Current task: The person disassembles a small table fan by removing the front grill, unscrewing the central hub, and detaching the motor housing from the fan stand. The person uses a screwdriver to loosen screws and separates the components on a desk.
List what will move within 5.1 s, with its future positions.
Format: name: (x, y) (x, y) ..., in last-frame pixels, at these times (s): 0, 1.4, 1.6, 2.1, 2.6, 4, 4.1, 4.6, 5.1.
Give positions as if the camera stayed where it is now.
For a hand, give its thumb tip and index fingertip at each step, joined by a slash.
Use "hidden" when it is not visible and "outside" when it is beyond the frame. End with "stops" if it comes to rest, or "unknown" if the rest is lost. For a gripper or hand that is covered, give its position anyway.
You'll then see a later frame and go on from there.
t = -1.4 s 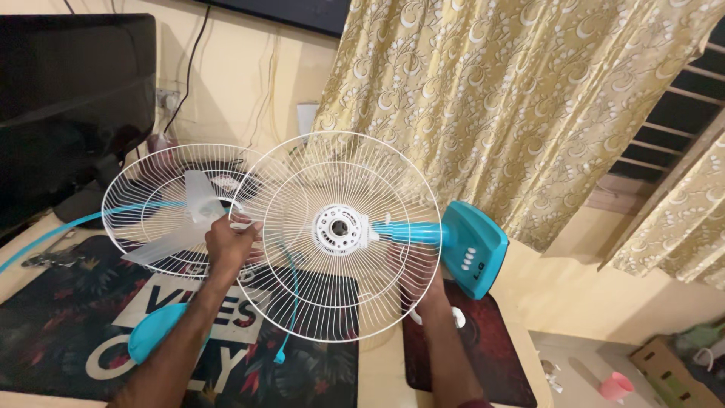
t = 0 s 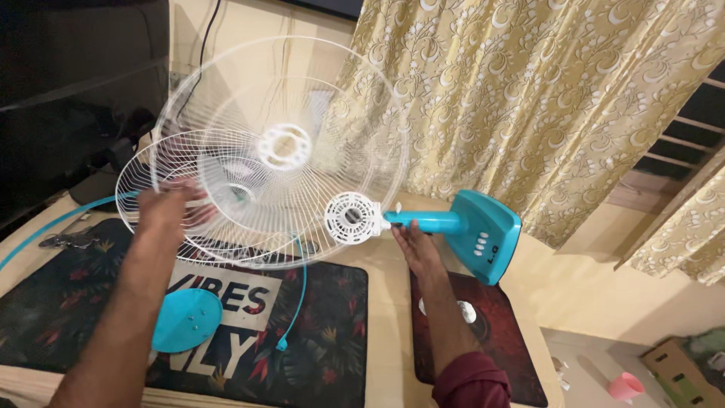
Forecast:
white wire rear fan grill: (282, 148) (215, 190) stops
left hand: (194, 185)/(191, 182) (147, 210)/(120, 214) (155, 207)/(92, 207) (304, 236)/(289, 197) (351, 256)/(339, 206) (355, 269)/(348, 214) (356, 275)/(354, 220) (348, 264)/(336, 212) (345, 271)/(337, 220)
right hand: (413, 221)/(411, 220) (408, 217)/(407, 216) (408, 218)/(408, 217) (412, 219)/(412, 218) (412, 224)/(412, 223) (416, 234)/(414, 227) (417, 232)/(413, 226) (414, 234)/(410, 231) (429, 261)/(425, 254)

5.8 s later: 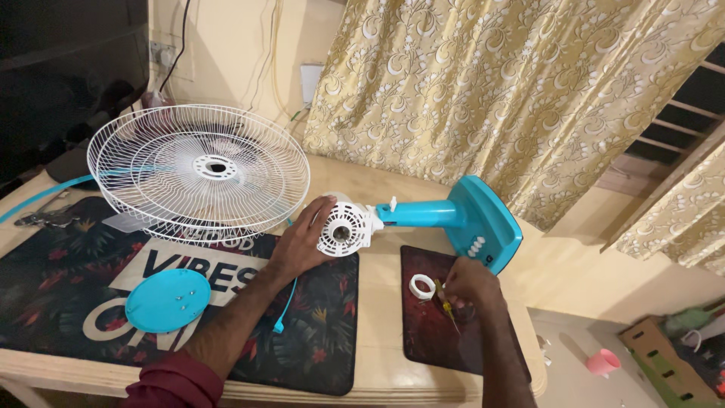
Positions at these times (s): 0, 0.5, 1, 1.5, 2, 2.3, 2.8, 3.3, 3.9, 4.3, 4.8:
teal fan stand with white motor housing: (424, 214) (424, 214) (429, 215) (432, 219) (432, 218) (428, 217) (422, 214) (440, 217) (436, 217) (435, 217) (427, 217)
yellow-handled screwdriver: (446, 304) (452, 299) (394, 233) (393, 232) (398, 234) (408, 228) (417, 219) (410, 214) (400, 219) (395, 215) (394, 228)
left hand: (338, 253)/(332, 201) (338, 256)/(332, 202) (344, 258)/(335, 208) (349, 273)/(339, 222) (350, 278)/(339, 227) (350, 272)/(332, 210) (347, 267)/(329, 203) stops
right hand: (444, 296)/(451, 297) (447, 292)/(450, 291) (399, 228)/(400, 218) (402, 228)/(404, 222) (410, 231)/(411, 224) (415, 224)/(433, 207) (423, 216)/(433, 208) (406, 210)/(414, 206) (390, 218)/(403, 210) (386, 211)/(399, 204) (381, 225)/(393, 218)

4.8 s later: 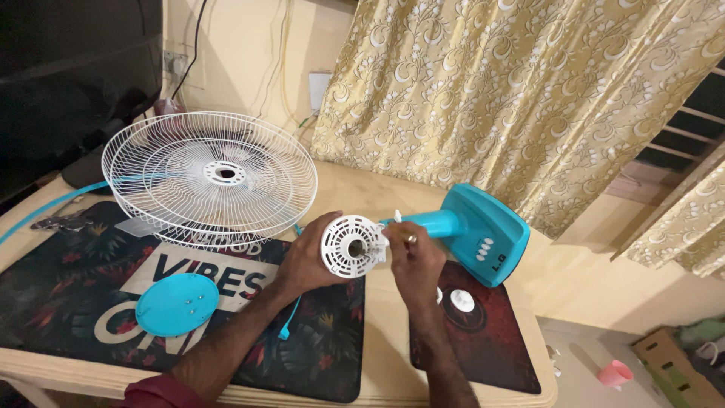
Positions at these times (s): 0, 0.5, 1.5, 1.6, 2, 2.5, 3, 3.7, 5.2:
yellow-handled screwdriver: (400, 236) (404, 196) (405, 247) (405, 252) (410, 233) (404, 228) (393, 227) (410, 253) (397, 261)
right hand: (387, 233)/(398, 226) (394, 195)/(401, 185) (383, 257)/(387, 243) (393, 249)/(400, 238) (399, 232)/(412, 227) (395, 228)/(405, 221) (383, 227)/(388, 219) (403, 257)/(412, 243) (401, 270)/(407, 267)

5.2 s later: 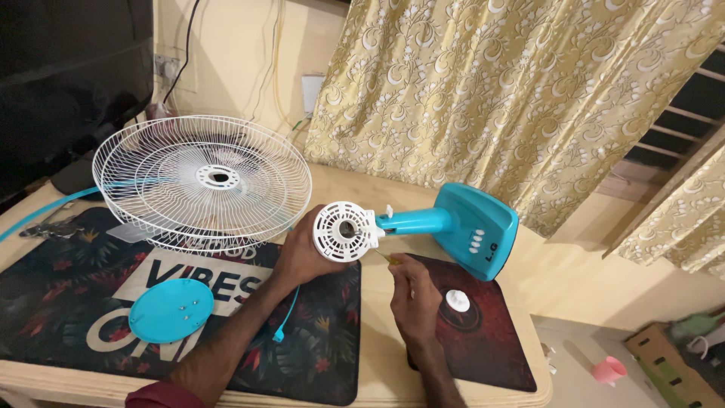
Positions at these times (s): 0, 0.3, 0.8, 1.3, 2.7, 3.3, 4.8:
yellow-handled screwdriver: (391, 260) (397, 261) (403, 251) (401, 252) (390, 221) (396, 253) (390, 260)
right hand: (395, 268)/(400, 265) (393, 263)/(405, 257) (398, 252)/(419, 240) (396, 252)/(415, 239) (386, 227)/(392, 205) (387, 246)/(394, 241) (385, 257)/(388, 247)

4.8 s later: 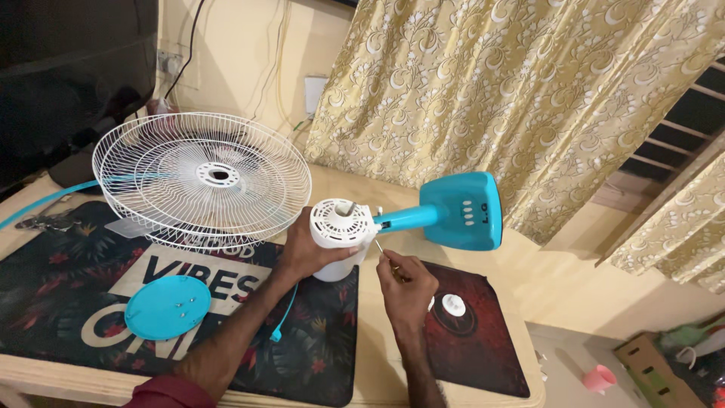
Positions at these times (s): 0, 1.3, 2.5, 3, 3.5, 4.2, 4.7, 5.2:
yellow-handled screwdriver: (390, 262) (382, 252) (376, 236) (392, 226) (385, 228) (399, 253) (392, 265) (392, 267)
left hand: (354, 249)/(330, 212) (351, 248)/(336, 211) (349, 250)/(325, 212) (352, 258)/(332, 210) (355, 255)/(335, 205) (349, 258)/(330, 203) stops
right hand: (385, 259)/(388, 249) (379, 250)/(380, 243) (378, 244)/(376, 245) (388, 229)/(388, 225) (377, 230)/(378, 238) (393, 247)/(394, 238) (382, 257)/(386, 247) (382, 258)/(386, 248)

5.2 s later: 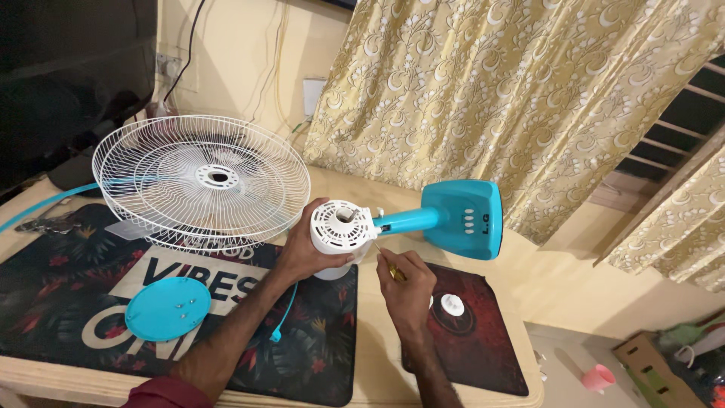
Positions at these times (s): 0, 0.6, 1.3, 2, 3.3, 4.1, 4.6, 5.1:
teal fan stand with white motor housing: (412, 221) (412, 219) (414, 221) (412, 220) (412, 220) (425, 230) (422, 232) (413, 226)
yellow-handled screwdriver: (391, 266) (385, 266) (388, 272) (386, 269) (379, 251) hidden hidden (383, 226)
left hand: (351, 258)/(326, 199) (353, 254)/(324, 198) (353, 247)/(332, 202) (351, 248)/(329, 202) (353, 249)/(330, 203) (354, 257)/(334, 205) (358, 276)/(342, 210) (356, 269)/(337, 207)
right hand: (381, 258)/(385, 248) (379, 257)/(381, 248) (382, 259)/(383, 247) (379, 258)/(381, 247) (378, 250)/(377, 242) (384, 237)/(391, 237) (388, 254)/(384, 246) (385, 233)/(381, 225)

